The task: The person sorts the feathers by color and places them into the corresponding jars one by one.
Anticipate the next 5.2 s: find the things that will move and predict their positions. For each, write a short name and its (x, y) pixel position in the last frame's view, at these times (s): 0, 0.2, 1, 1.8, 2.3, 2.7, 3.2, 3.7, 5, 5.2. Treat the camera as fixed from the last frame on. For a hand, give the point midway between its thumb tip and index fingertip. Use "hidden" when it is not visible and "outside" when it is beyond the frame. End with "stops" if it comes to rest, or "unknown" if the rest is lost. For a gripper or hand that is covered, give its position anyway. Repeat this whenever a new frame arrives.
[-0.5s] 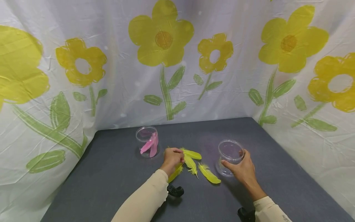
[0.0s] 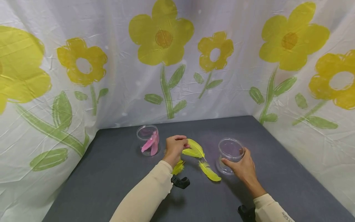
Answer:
yellow feather: (196, 148) (200, 143) (223, 137) (230, 147) (227, 149) (233, 158) stops
left hand: (185, 139) (188, 135) (210, 127) (220, 138) (221, 139) (219, 138) (200, 133) (189, 134) (179, 150) (180, 154)

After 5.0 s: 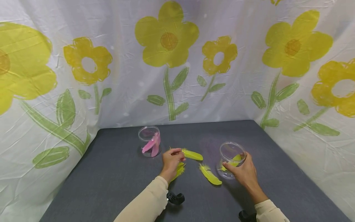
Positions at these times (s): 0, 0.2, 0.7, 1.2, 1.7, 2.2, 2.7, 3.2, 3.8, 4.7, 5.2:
yellow feather: (179, 171) (179, 171) (175, 171) (170, 172) (164, 172) (164, 170) (170, 167) stops
left hand: (180, 152) (182, 155) (183, 162) (182, 164) (183, 165) (184, 167) (184, 166) (184, 164) (179, 150) (178, 141) (180, 143)

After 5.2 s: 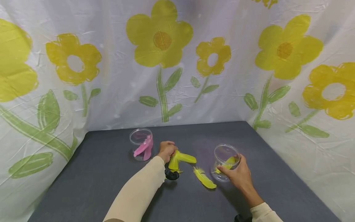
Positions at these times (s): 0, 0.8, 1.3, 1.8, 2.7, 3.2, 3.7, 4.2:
fluffy yellow feather: (174, 162) (181, 157) (190, 147) (204, 142) (225, 155) (227, 159) (225, 161) (217, 163)
left hand: (173, 146) (174, 142) (178, 133) (188, 128) (212, 139) (216, 145) stops

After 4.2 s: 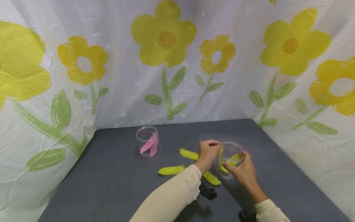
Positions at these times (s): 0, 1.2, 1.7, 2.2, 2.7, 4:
left hand: (219, 145) (180, 142) (166, 149) (156, 160) (155, 166) (160, 163)

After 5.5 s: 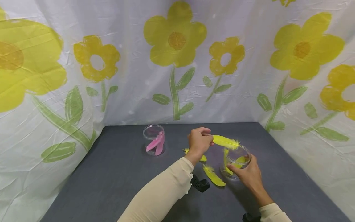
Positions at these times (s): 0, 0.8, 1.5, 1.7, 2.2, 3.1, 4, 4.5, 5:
yellow feather: (225, 142) (232, 148) (237, 153) (237, 154) (234, 163) stops
left hand: (209, 134) (218, 139) (226, 142) (227, 143) (228, 142) (189, 133) (177, 144) (179, 146) (180, 146)

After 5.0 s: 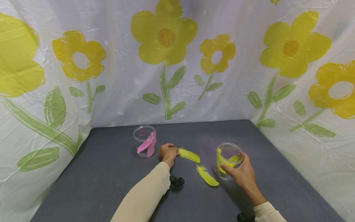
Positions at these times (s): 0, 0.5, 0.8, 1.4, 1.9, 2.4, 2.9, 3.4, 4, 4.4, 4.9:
yellow feather: (190, 155) (193, 146) (201, 140) (218, 141) (230, 150) (230, 151) (232, 155) (235, 155) stops
left hand: (173, 147) (176, 137) (182, 129) (199, 127) (212, 133) (215, 135) (223, 141) (225, 144) (205, 137) (198, 148) (193, 159)

